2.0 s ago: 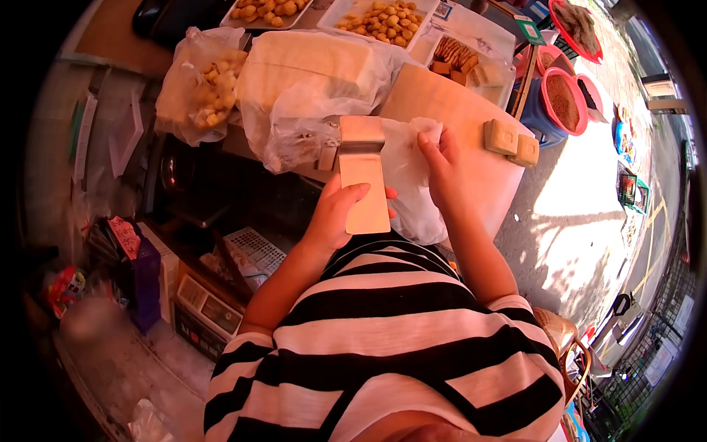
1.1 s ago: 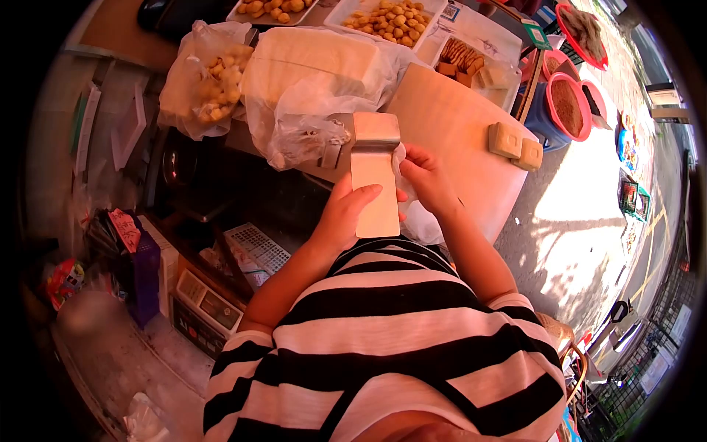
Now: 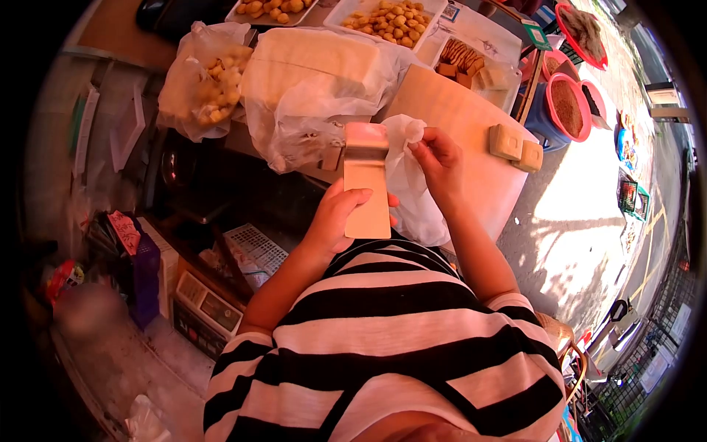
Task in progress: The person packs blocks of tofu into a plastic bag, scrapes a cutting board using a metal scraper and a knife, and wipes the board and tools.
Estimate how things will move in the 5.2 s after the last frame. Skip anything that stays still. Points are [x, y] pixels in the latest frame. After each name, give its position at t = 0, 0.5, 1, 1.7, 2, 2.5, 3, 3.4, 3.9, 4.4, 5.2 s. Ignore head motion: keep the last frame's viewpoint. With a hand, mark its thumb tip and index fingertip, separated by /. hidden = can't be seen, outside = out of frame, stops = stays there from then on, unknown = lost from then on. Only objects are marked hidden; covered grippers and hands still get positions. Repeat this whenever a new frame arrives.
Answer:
metal scraper: [367, 180] [376, 190] [368, 179] [375, 179] [377, 177] [375, 172] [359, 166] [390, 142] stops
thin white wiping cloth: [411, 182] [415, 211] [408, 189] [416, 203] [409, 196] [416, 193] [402, 188] [438, 220] [517, 244] [493, 194] [443, 157]
black-handled knife: hidden [452, 183] [452, 183] [452, 183] [452, 183] [452, 183] [452, 183] [452, 183] [483, 190] [497, 192] [491, 217]
left hand: [367, 192]/[381, 179] [381, 196]/[392, 179] [373, 199]/[374, 181] [366, 192]/[358, 164] [366, 191]/[359, 165] [360, 189]/[351, 163] [350, 171]/[368, 159] [392, 147]/[389, 142] [457, 199]/[457, 187] [446, 203]/[439, 195] [432, 239]/[428, 233]
right hand: [402, 152]/[406, 142] [371, 159]/[366, 126] [408, 113]/[398, 125] [394, 162]/[391, 142] [401, 140]/[405, 136] [415, 144]/[409, 132] [408, 168]/[404, 163] [460, 255]/[468, 246] [548, 272]/[548, 263] [499, 211]/[491, 211] [460, 151]/[455, 147]

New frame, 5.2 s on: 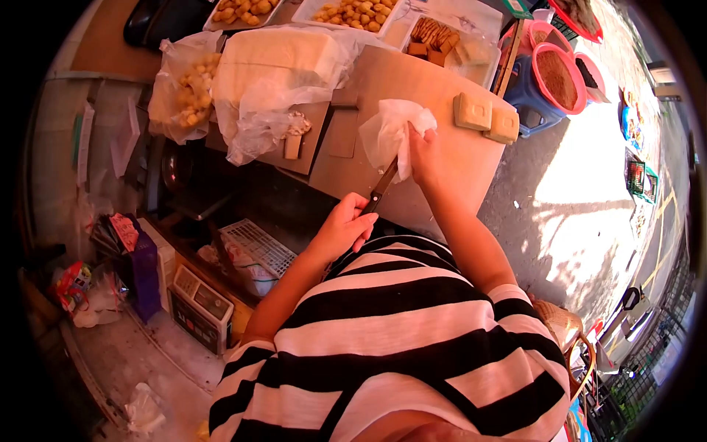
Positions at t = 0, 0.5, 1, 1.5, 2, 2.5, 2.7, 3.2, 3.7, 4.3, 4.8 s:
metal scraper: [342, 125] [342, 125] [340, 137] [300, 207] [332, 237] [334, 223] [336, 227] [332, 227] [328, 227] [326, 225] [313, 220]
thin white wiping cloth: [393, 133] [415, 157] [402, 146] [383, 89] [384, 76] [328, 170] [406, 79] [372, 187] [426, 146] [426, 202] [460, 160]
black-handled knife: [386, 179] [328, 84] [295, 87] [245, 188] [280, 215] [278, 193] [286, 198] [285, 202] [289, 208] [277, 206] [259, 207]
left hand: [372, 217]/[370, 211] [345, 110]/[318, 104] [329, 116]/[324, 117] [278, 194]/[273, 197] [308, 220]/[306, 220] [307, 200]/[308, 201] [312, 207]/[312, 208] [309, 204]/[309, 206] [310, 203]/[312, 204] [306, 203]/[305, 201] [292, 200]/[293, 196]
right hand: [410, 123]/[407, 121] [423, 183]/[432, 169] [403, 143]/[410, 131] [339, 101]/[344, 74] [381, 54]/[379, 34] [353, 173]/[333, 162] [419, 70]/[411, 56] [385, 200]/[367, 188] [434, 166]/[420, 149] [414, 219]/[422, 197] [472, 168]/[479, 152]

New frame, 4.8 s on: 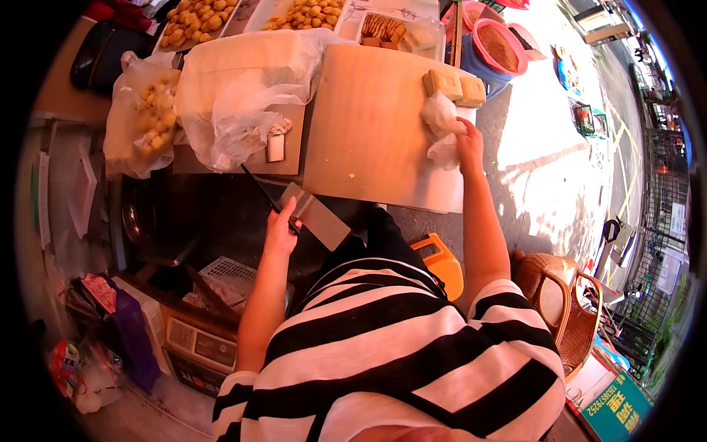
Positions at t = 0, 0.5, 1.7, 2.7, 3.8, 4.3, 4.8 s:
metal scraper: [317, 218] [320, 220] [292, 248] [328, 212] [373, 148] [380, 128] [381, 126]
thin white wiping cloth: [442, 128] [328, 147] [393, 88] [322, 75] [472, 147] [450, 131] [484, 177]
black-handled knife: [272, 200] [274, 200] [255, 252] [287, 208] [350, 92] [368, 84] [372, 107]
left hand: [292, 199]/[290, 196] [295, 202]/[295, 199] [260, 239]/[263, 240] [296, 200]/[298, 201] [369, 120]/[361, 122] [377, 108]/[356, 110] [369, 144]/[356, 133]
right hand: [455, 133]/[457, 117] [347, 159]/[333, 145] [396, 99]/[398, 78] [324, 94]/[317, 78] [480, 157]/[474, 149] [448, 160]/[437, 139] [501, 173]/[500, 161]

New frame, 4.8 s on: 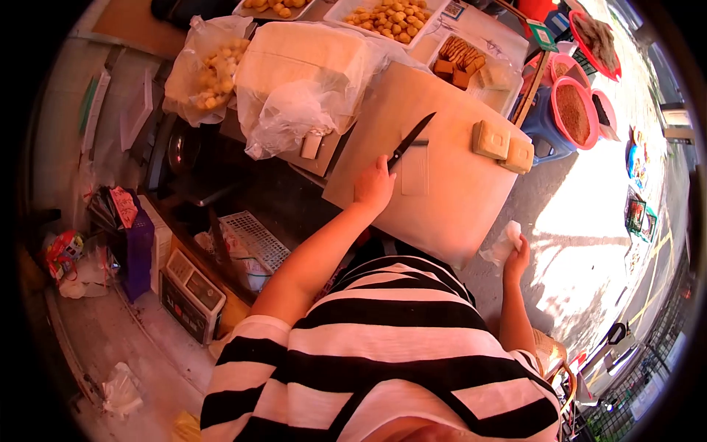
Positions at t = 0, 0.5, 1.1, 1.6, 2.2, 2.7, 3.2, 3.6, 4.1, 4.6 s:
thin white wiping cloth: [502, 243] [420, 174] [255, 229] [303, 198] [320, 181] [323, 191] stops
black-handled knife: [409, 141] [399, 167] [399, 167] [399, 167] [399, 167] [399, 167] [399, 167] [399, 167] [406, 162] [415, 178]
clear plastic bag with tofu scraps: [289, 122] [289, 122] [289, 122] [289, 122] [289, 122] [293, 114] [314, 120] [348, 168] [345, 176] [343, 181]
left hand: [394, 176]/[385, 160] [367, 196]/[364, 185] [253, 229]/[260, 217] [300, 197]/[297, 190] [330, 174]/[338, 171] [290, 131]/[257, 122] [304, 122]/[308, 117] [324, 191]/[308, 172] [337, 230]/[316, 204] [298, 239]/[284, 220]
right hand: [518, 247]/[522, 235] [442, 172]/[429, 162] [268, 242]/[256, 228] [315, 221]/[316, 212] [363, 223]/[362, 213] [381, 209]/[378, 199] [394, 197]/[393, 186] [407, 180]/[406, 166] [400, 181]/[400, 164] [405, 141]/[409, 117]

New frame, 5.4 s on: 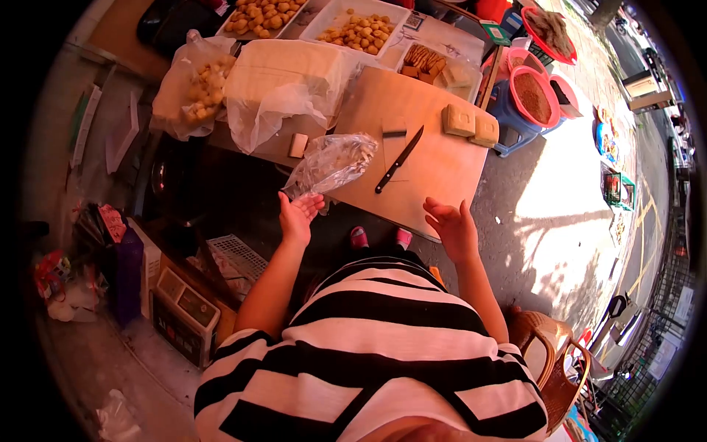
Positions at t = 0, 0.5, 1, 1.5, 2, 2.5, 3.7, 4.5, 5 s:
crumpled white tissue: hidden [268, 383] [268, 383] [268, 380] [246, 384] [229, 335] [226, 306] [236, 328] [247, 347]
left hand: [281, 191]/[315, 194] [289, 299]/[281, 297] [293, 353]/[291, 349] [272, 376]/[275, 374] [254, 386]/[244, 382] [239, 367]/[241, 359] [232, 324]/[235, 309] [235, 326]/[237, 313] [244, 336]/[243, 328]
right hand: [464, 203]/[437, 209] [353, 239]/[344, 238] [268, 307]/[272, 306] [261, 340]/[264, 337] [241, 357]/[243, 355] [217, 321]/[227, 325] [215, 285]/[226, 291] [238, 329]/[247, 328] [232, 335]/[254, 349]

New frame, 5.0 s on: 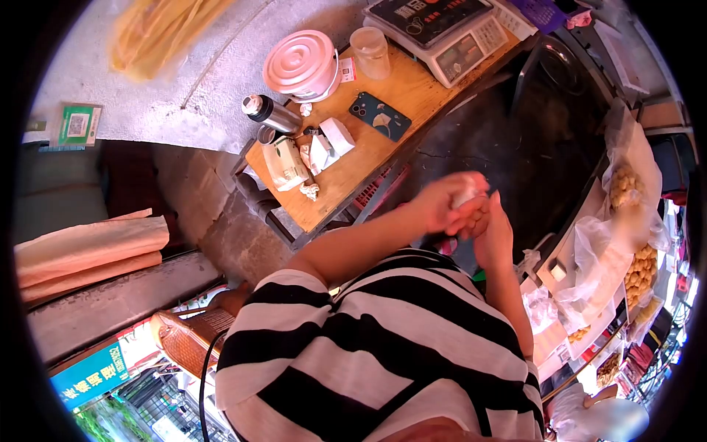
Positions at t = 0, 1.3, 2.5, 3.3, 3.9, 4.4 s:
crumpled white tissue: [466, 197] [444, 210] [522, 220] hidden hidden hidden
small crumpled tissue: [310, 191] [311, 191] [485, 201] [513, 237] [437, 214] hidden
left hand: [464, 176]/[475, 181] [321, 199]/[314, 191] [473, 196]/[482, 196] [514, 209]/[516, 229] [429, 193]/[440, 203] [343, 195]/[350, 181]
right hand: [495, 195]/[466, 215] [445, 201]/[442, 198] [511, 207]/[487, 213] [509, 279]/[522, 225] [454, 223]/[448, 213] [446, 282]/[447, 277]

